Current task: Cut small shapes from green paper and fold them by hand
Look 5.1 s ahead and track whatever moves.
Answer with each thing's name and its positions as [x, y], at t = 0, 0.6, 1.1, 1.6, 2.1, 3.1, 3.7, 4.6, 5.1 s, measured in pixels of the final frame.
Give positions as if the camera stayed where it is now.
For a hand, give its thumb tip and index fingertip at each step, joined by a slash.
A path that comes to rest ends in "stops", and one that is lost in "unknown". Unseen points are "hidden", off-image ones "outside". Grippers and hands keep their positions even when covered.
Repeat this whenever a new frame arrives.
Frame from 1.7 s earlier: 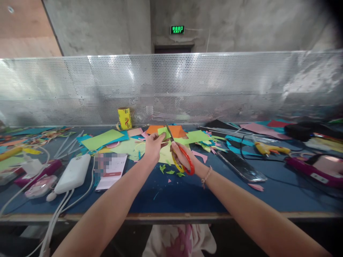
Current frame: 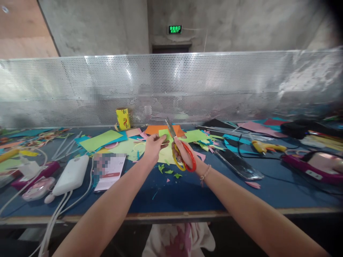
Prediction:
small green paper piece: [165, 134] [159, 130] [159, 130] [159, 131] [160, 132] stops
left hand: [168, 135]/[166, 136] [161, 134]/[159, 133] [162, 133]/[160, 134] [162, 131]/[161, 133] [163, 132]/[162, 134] [167, 134]/[165, 136] [165, 134]/[163, 134] stops

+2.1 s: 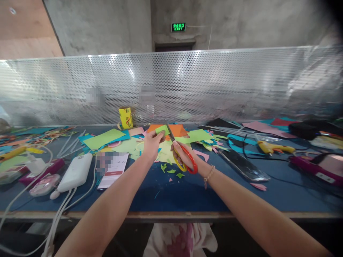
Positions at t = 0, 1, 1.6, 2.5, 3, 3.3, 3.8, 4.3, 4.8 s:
red and yellow scissors: [176, 146] [177, 145] [181, 144] [177, 145] [176, 146] [176, 146] [177, 144] [194, 133] [191, 141]
small green paper piece: [162, 131] [165, 132] [163, 133] [164, 132] [163, 132] [164, 132] [165, 133] [167, 135] [167, 144]
left hand: [166, 131]/[165, 133] [170, 134]/[167, 135] [168, 133]/[165, 133] [170, 133]/[168, 132] [170, 133]/[168, 133] [170, 133]/[168, 132] [171, 134]/[169, 133] [169, 140]/[168, 136] [165, 149]/[166, 142]
right hand: [173, 142]/[175, 151] [174, 141]/[175, 151] [175, 141]/[178, 148] [175, 141]/[173, 151] [175, 140]/[173, 150] [175, 140]/[173, 151] [174, 140]/[174, 150] [190, 129]/[188, 138] [188, 145]/[189, 142]

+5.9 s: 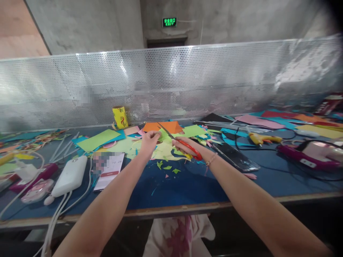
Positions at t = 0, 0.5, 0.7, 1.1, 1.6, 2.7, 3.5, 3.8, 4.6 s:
red and yellow scissors: [176, 141] [176, 142] [176, 141] [176, 141] [177, 141] [188, 141] [176, 145] [174, 145] [182, 135]
small green paper piece: [163, 135] [164, 134] [164, 134] [164, 135] [164, 134] [162, 149] [160, 152] stops
small green paper piece: [179, 151] [179, 151] [179, 151] [179, 151] [179, 151] [179, 151] hidden hidden [173, 141]
left hand: [161, 133]/[162, 135] [162, 131]/[162, 134] [162, 131]/[162, 134] [161, 131]/[161, 134] [163, 131]/[163, 135] [160, 148]/[162, 143] [154, 146]/[157, 146] [153, 141]/[155, 143] [171, 144]/[168, 141]
right hand: [172, 142]/[175, 148] [172, 140]/[175, 148] [172, 140]/[176, 148] [171, 140]/[176, 149] [172, 139]/[173, 149] [182, 144]/[185, 141] [175, 152]/[178, 145] [179, 148]/[177, 145] [174, 138]/[177, 134]

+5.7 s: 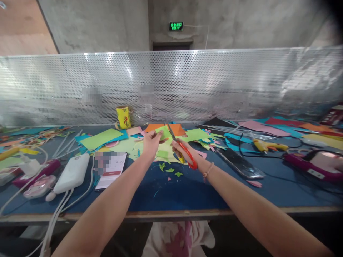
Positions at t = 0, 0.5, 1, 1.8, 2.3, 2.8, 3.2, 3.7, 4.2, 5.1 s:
red and yellow scissors: [177, 144] [176, 143] [177, 142] [182, 139] [187, 145] [182, 141] [178, 143] [178, 143] [177, 143] [176, 144]
right hand: [171, 142]/[173, 146] [172, 140]/[173, 147] [172, 138]/[175, 147] [174, 138]/[177, 141] [189, 149]/[189, 143] [176, 143]/[177, 139] [174, 140]/[176, 145] [175, 142]/[176, 146] [174, 143]/[176, 147] [172, 143]/[174, 148]

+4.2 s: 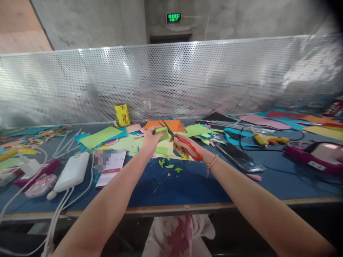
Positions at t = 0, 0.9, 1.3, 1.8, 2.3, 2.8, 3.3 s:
red and yellow scissors: [176, 139] [175, 140] [175, 140] [182, 137] [186, 144] [189, 150] [189, 150]
small green paper piece: [162, 133] [162, 132] [163, 133] [162, 130] [165, 132] [173, 134] [173, 140]
left hand: [166, 131]/[164, 129] [163, 128]/[162, 128] [164, 127]/[163, 128] [162, 133]/[161, 126] [162, 134]/[161, 132] [172, 139]/[170, 135] [172, 139]/[171, 136]
right hand: [173, 139]/[176, 143] [171, 139]/[173, 145] [168, 139]/[172, 145] [175, 138]/[180, 138] [186, 144]/[187, 143] [176, 136]/[176, 136] [177, 137]/[173, 137]

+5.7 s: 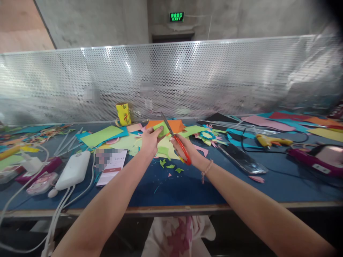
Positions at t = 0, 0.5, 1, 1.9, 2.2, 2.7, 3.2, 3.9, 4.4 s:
red and yellow scissors: hidden [181, 137] [183, 139] [187, 143] [191, 150] stops
small green paper piece: [161, 129] [159, 129] [158, 126] [163, 130] [170, 135] [173, 139] stops
left hand: [164, 127]/[162, 127] [164, 129]/[161, 127] [163, 129]/[159, 125] [163, 132]/[161, 128] [167, 137]/[168, 134] [171, 140]/[170, 137] [172, 138]/[170, 136] [170, 140]/[172, 138] [172, 138]/[169, 136]

